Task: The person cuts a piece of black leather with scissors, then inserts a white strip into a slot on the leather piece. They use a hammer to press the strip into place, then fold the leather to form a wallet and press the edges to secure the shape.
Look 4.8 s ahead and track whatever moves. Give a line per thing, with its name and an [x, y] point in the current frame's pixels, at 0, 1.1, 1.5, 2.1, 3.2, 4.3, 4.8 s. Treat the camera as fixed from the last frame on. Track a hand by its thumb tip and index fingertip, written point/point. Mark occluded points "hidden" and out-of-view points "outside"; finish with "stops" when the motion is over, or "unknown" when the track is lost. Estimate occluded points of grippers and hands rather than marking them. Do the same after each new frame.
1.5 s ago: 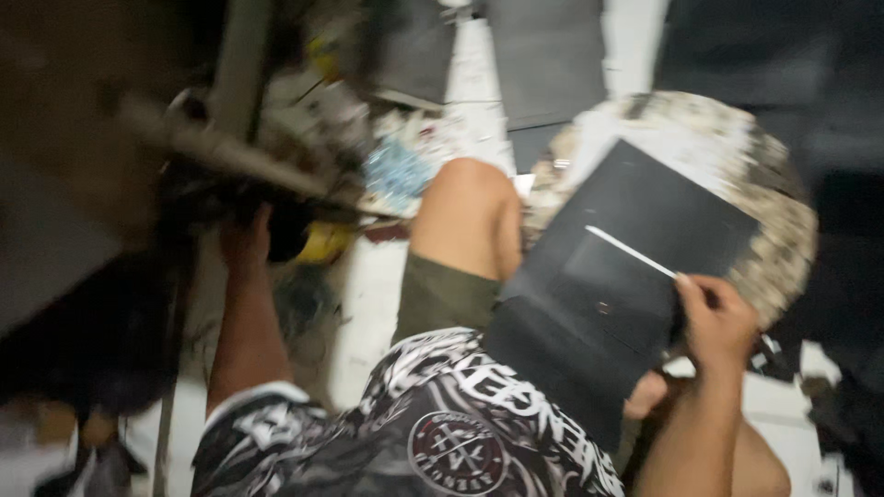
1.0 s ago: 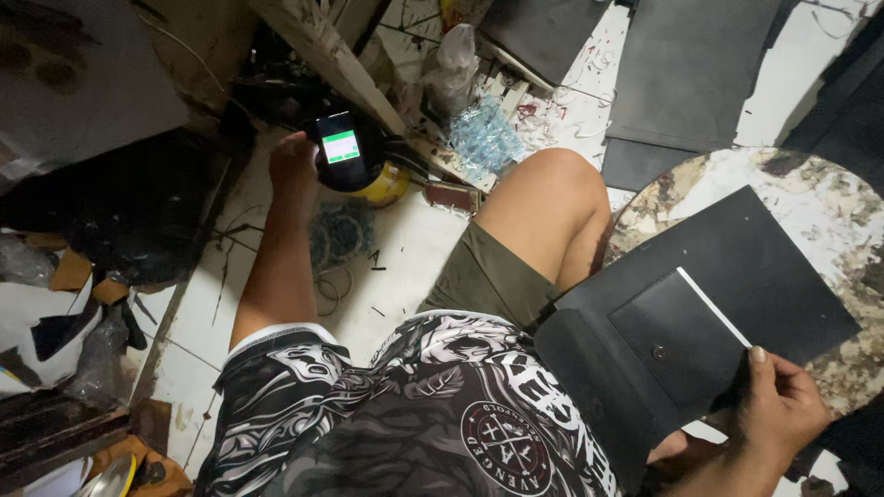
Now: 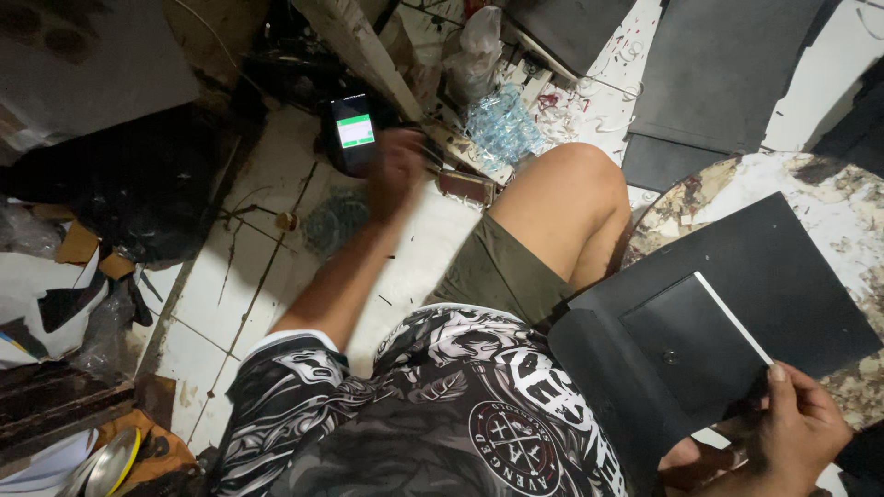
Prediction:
small black leather pocket piece: [693, 344] [714, 393] [706, 358] [737, 385] [713, 381] [826, 378] [844, 382]
white tape backing strip: [733, 319] [743, 386] [720, 348] [763, 354] [750, 366] [847, 379] [861, 384]
left hand: [417, 169]/[418, 149] [702, 353]/[695, 346] [655, 293]/[651, 293] [797, 391]/[789, 384] [798, 424]/[781, 411] [826, 424]/[811, 416] [842, 429]/[826, 425]
right hand: [782, 375]/[781, 371] [789, 436]/[776, 447] [784, 408]/[781, 412] [764, 403]/[774, 390] [731, 414]/[736, 407] [767, 417]/[777, 412] [769, 413]/[778, 411]

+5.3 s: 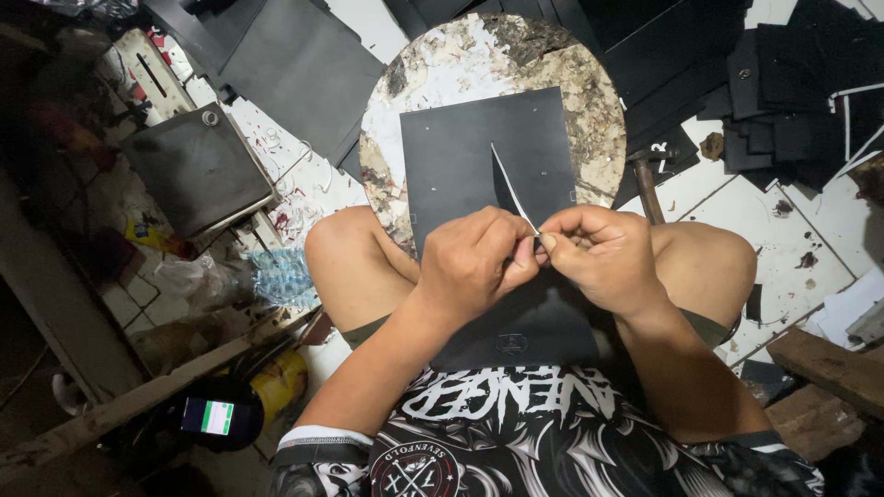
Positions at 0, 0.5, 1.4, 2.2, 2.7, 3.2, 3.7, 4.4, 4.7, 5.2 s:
small black leather pocket piece: [508, 196] [505, 197] [512, 195] [499, 202] [494, 202] [501, 204] [500, 196] [550, 263] [558, 269] [562, 274]
white tape backing strip: [512, 189] [512, 188] [520, 188] [505, 196] [501, 195] [510, 199] [509, 194] [480, 202] [449, 199] [421, 196]
left hand: [533, 243]/[526, 248] [533, 242]/[532, 233] [537, 242]/[536, 232] [569, 241]/[552, 255] [557, 238]/[544, 252] [555, 246]/[547, 255] [545, 243]/[534, 251] [435, 199]/[421, 201] [393, 197]/[376, 197] [360, 198]/[351, 190]
right hand: [544, 244]/[541, 238] [546, 239]/[543, 232] [553, 244]/[548, 232] [568, 247]/[567, 251] [571, 238]/[566, 236] [561, 241]/[562, 243] [566, 244]/[561, 241] [625, 269]/[620, 264] [645, 276]/[635, 272] [650, 276]/[641, 276]

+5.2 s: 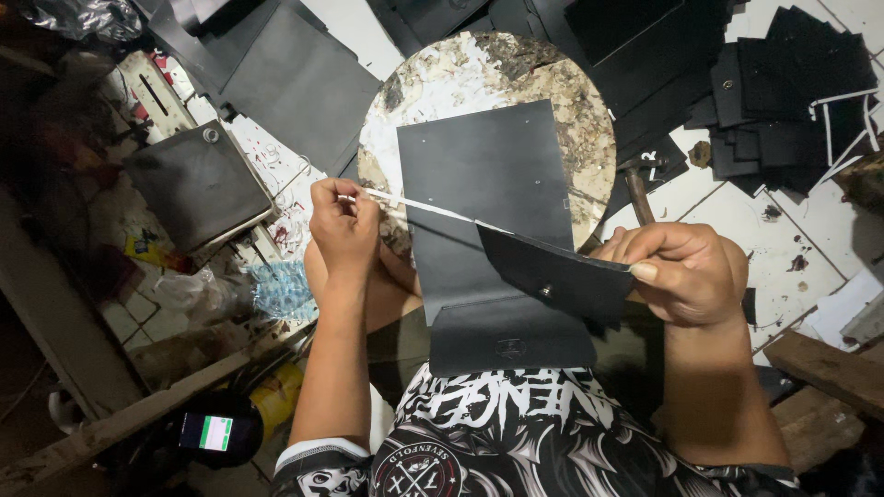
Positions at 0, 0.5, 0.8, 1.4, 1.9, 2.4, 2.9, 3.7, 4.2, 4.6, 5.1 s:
small black leather pocket piece: [555, 277] [566, 272] [537, 260] [501, 267] [515, 284] [509, 266] [521, 277] [516, 264] [524, 267] [523, 268] [524, 290]
left hand: [358, 209]/[349, 201] [351, 217]/[348, 182] [478, 235]/[481, 222] [498, 254]/[494, 242] [510, 254]/[494, 255] [465, 233]/[468, 228] [508, 256]/[503, 249] [474, 218]/[474, 215] [410, 195]/[407, 207] [489, 234]/[490, 203] [509, 257]/[499, 257]
right hand: [640, 277]/[631, 277] [661, 260]/[646, 261] [648, 221]/[617, 210] [514, 248]/[513, 251] [516, 258]/[542, 271] [529, 250]/[520, 260] [521, 259]/[531, 271] [532, 245]/[527, 252] [542, 250]/[531, 252] [533, 250]/[522, 242] [529, 267]/[516, 269]

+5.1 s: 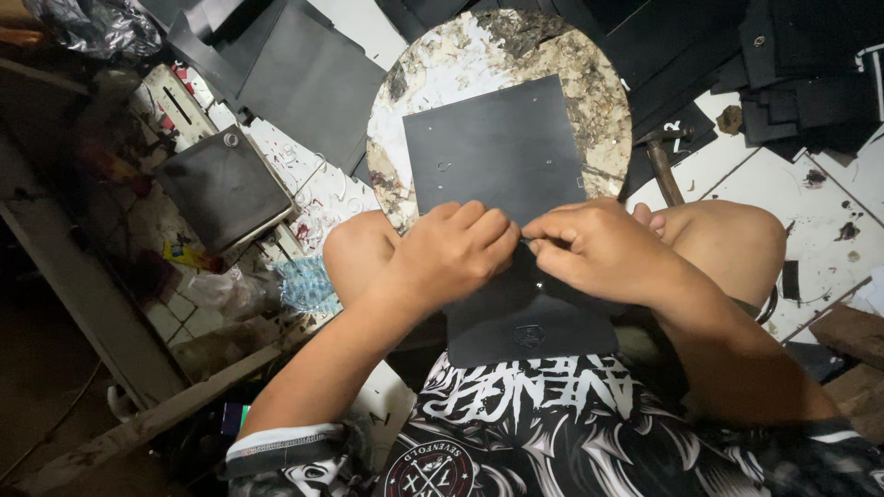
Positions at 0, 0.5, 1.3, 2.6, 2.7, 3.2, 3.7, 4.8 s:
small black leather pocket piece: [532, 273] [532, 268] [534, 265] [556, 190] [531, 193] [513, 215] [501, 211] [502, 208]
left hand: [514, 241]/[505, 242] [496, 214]/[498, 212] [514, 221]/[509, 212] [544, 260]/[521, 206] [506, 241]/[508, 218] [458, 233]/[454, 225] [448, 230]/[441, 225] [453, 221]/[447, 218]
right hand: [536, 250]/[524, 253] [548, 245]/[530, 246] [548, 244]/[531, 235] [602, 178]/[592, 161] [614, 174]/[586, 160] [573, 203]/[575, 199] [554, 201]/[559, 194] [555, 198]/[561, 191]

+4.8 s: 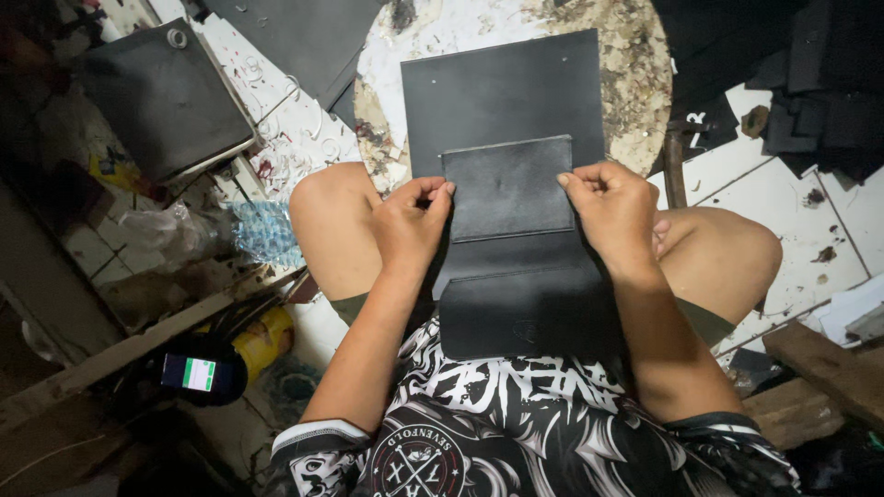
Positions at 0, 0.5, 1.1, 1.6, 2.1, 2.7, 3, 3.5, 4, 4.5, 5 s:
left hand: [451, 197]/[445, 192] [450, 197]/[443, 193] [451, 197]/[444, 195] [451, 196]/[445, 194] [451, 198]/[446, 196] [450, 199]/[443, 183] [447, 197]/[453, 168] [433, 262]/[418, 254] [443, 212]/[444, 188] [456, 210]/[458, 167] [547, 256]/[528, 180]
right hand: [568, 187]/[577, 181] [566, 187]/[575, 184] [566, 187]/[568, 154] [564, 186]/[563, 152] [563, 186]/[563, 153] [565, 186]/[565, 153] [568, 189]/[565, 157] [596, 257]/[609, 250] [570, 200]/[573, 171] [550, 191]/[554, 157] [702, 146]/[718, 139]

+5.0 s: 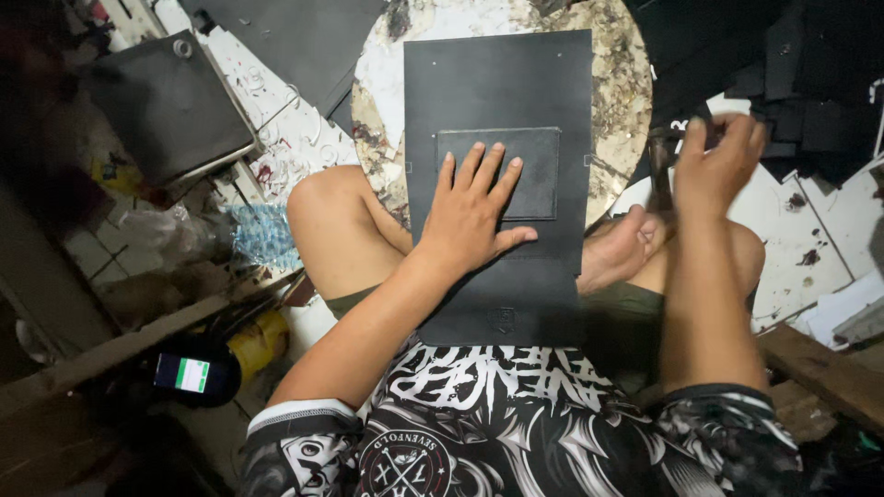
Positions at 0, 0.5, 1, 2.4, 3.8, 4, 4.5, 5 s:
large black leather panel: [499, 191] [499, 191] [499, 191] [499, 191] [499, 191] [499, 191] [500, 197] [650, 107]
wooden-handled hammer: [660, 168] [678, 147] [579, 151] [460, 144] [703, 205] [743, 205] [743, 205] hidden
left hand: [538, 245]/[519, 170] [534, 262]/[524, 180] [533, 249]/[526, 178] [524, 238]/[514, 191] [518, 118]/[500, 41] [500, 107]/[492, 37] [439, 201]/[421, 156] [401, 188]/[427, 151]
right hand: [685, 141]/[700, 134] [685, 170]/[705, 159] [594, 184]/[619, 184] [498, 174]/[533, 176] [693, 211]/[710, 208] [662, 255]/[679, 200] [565, 285]/[569, 269] [643, 218]/[644, 190]

